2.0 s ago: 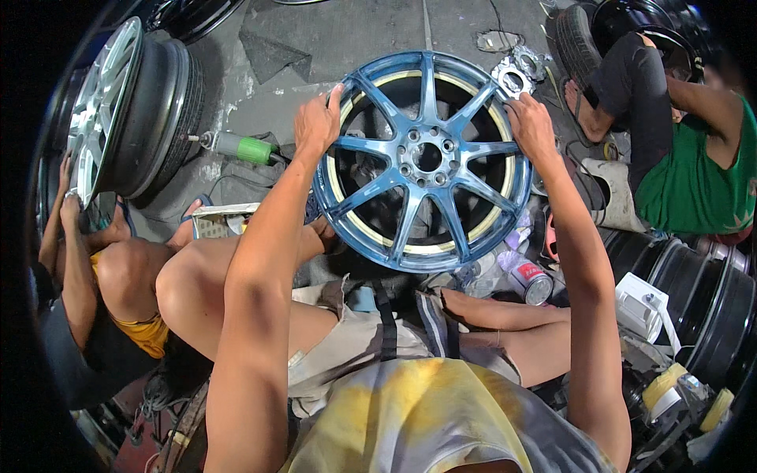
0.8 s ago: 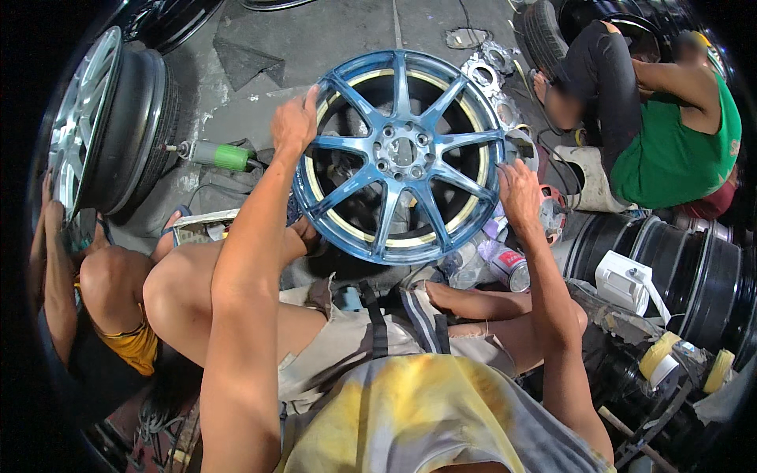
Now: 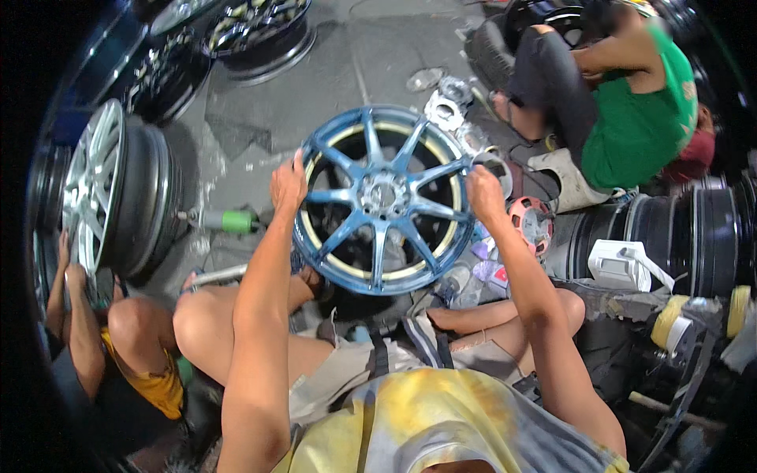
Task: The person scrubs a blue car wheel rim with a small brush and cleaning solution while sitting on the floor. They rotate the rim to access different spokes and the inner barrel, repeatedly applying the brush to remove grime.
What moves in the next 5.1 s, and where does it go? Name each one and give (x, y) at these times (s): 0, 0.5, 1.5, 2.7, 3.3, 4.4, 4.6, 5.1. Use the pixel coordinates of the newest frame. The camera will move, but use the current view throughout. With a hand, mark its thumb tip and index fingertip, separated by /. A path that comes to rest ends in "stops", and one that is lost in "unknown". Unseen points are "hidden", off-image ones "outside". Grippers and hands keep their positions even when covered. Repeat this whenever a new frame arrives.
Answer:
beige rag: hidden hidden hidden hidden (503, 339) (498, 332) (500, 334) (543, 313)
worn pinkish sandpaper scrap: hidden hidden (265, 202) (276, 118) hidden (283, 162) (275, 180) (254, 185)
left hand: (300, 153)/(295, 166) (298, 151)/(283, 158) (275, 207)/(255, 212) (276, 108)/(283, 101) (434, 367)/(418, 341) (299, 155)/(279, 162) (293, 170)/(275, 180) (275, 173)/(261, 182)
right hand: (470, 182)/(472, 186) (521, 215)/(531, 208) (509, 194)/(513, 187) (423, 204)/(420, 214) (531, 300)/(527, 304) (494, 353)/(495, 351) (496, 341)/(501, 339) (539, 322)/(542, 315)

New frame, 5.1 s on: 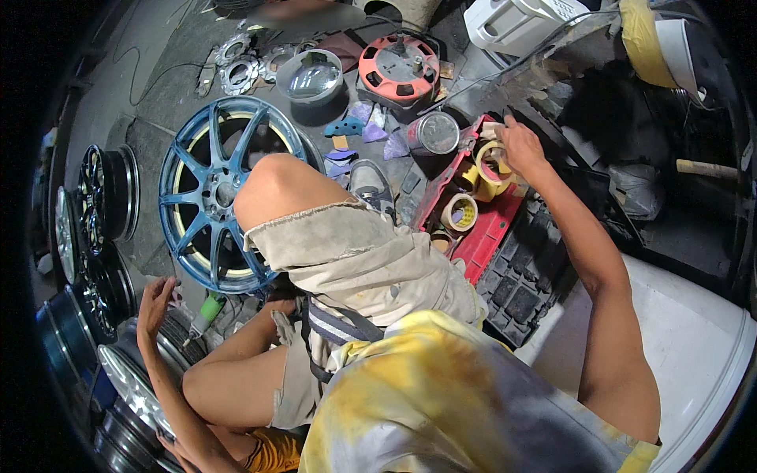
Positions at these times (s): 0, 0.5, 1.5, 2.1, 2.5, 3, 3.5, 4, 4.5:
wide masking tape roll: (460, 212) (460, 212) (492, 208) (477, 210) (469, 213) stops
lavender and grey sandpaper piece: hidden hidden (452, 228) (452, 228) (452, 228) (452, 228) (457, 222) (463, 216) (468, 211)
right hand: (505, 145)/(501, 136) (458, 251)/(461, 245) (493, 197)/(506, 195) (481, 201)/(491, 200) (452, 257)/(457, 249) (443, 233)/(450, 233) (443, 215)/(453, 212) (442, 223)/(445, 218) (464, 203)/(465, 204)

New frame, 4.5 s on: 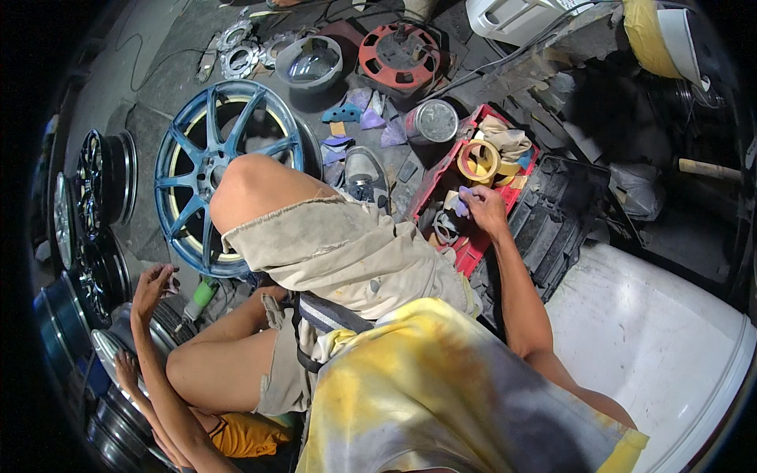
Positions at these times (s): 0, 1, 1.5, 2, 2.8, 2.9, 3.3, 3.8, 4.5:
lavender and grey sandpaper piece: (465, 201) (480, 209) (465, 167) hidden hidden hidden (548, 118) (231, 176) (225, 197)
left hand: (167, 264)/(174, 273) (165, 260)/(172, 269) (162, 279)/(170, 285) (214, 255)/(210, 242) (295, 296)/(294, 287) (298, 297)/(297, 288) (304, 286)/(296, 277) (215, 222)/(227, 210) (218, 251)/(208, 212)
right hand: (461, 194)/(462, 195) (490, 189)/(481, 198) (467, 155)/(468, 156) (450, 177)/(458, 173) (487, 148)/(493, 145) (488, 149)/(494, 146) (532, 109)/(537, 106) (278, 159)/(285, 143) (272, 205)/(270, 182)

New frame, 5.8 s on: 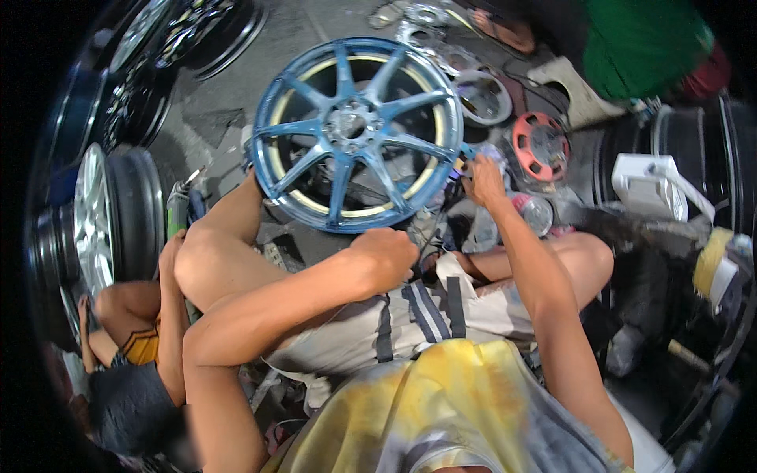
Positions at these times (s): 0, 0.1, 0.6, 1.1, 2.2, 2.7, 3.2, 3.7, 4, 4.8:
blue alloy wheel rim: (352, 125) (352, 125) (352, 125) (352, 125) (352, 125) (352, 125) (361, 123) (374, 124) (371, 125) (383, 123)
folded blue-violet sandpaper: hidden hidden (476, 162) (498, 159) (446, 206) (447, 203) (438, 130) (415, 190) (356, 223) hidden
worn pinkish sandpaper scrap: hidden hidden (401, 231) (400, 283) (411, 228) (350, 227) (302, 227) (267, 134) (267, 132) hidden
left hand: (405, 273)/(396, 263) (404, 277)/(397, 267) (413, 284)/(413, 275) (406, 339)/(421, 316) (406, 257)/(406, 235) (391, 247)/(371, 253) (296, 191)/(301, 206) (269, 125)/(272, 135) stops
right hand: (465, 185)/(471, 168) (459, 190)/(460, 175) (469, 177)/(480, 171) (490, 156)/(498, 158) (445, 207)/(451, 202) (442, 198)/(440, 187) (430, 128)/(440, 121) (401, 190)/(407, 187) (357, 235)/(345, 224) (348, 233)/(338, 225)

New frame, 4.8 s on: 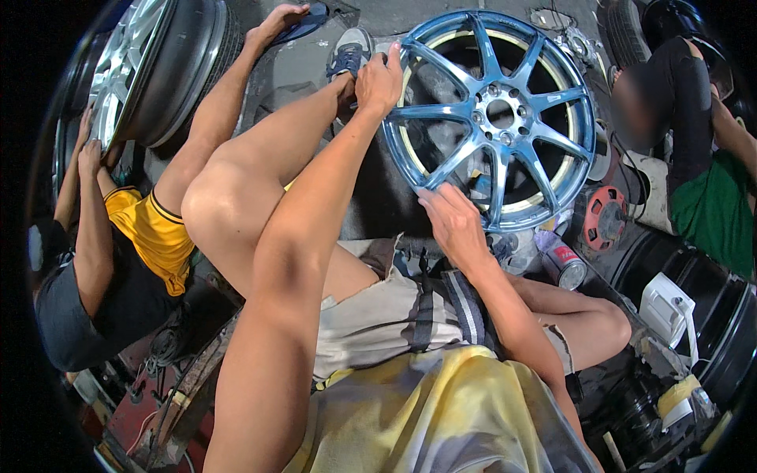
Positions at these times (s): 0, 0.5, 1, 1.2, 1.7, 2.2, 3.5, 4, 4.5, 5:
right hand: (428, 204)/(423, 191) (426, 202)/(422, 191) (426, 201)/(424, 191) (426, 202)/(425, 192) (430, 199)/(426, 187) (433, 197)/(430, 184) (433, 194)/(431, 185) (435, 193)/(434, 182) (438, 193)/(437, 183) (441, 193)/(440, 184)

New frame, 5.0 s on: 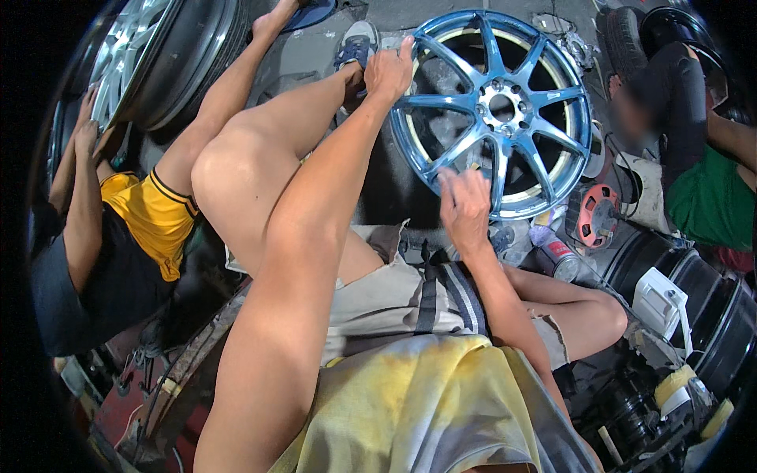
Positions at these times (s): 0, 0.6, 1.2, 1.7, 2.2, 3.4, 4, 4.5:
right hand: (444, 181)/(443, 172) (435, 188)/(433, 179) (429, 186)/(429, 178) (422, 182)/(420, 174) (419, 177)/(418, 165) (424, 172)/(424, 169) (422, 166)/(422, 162) (422, 164)/(422, 161)

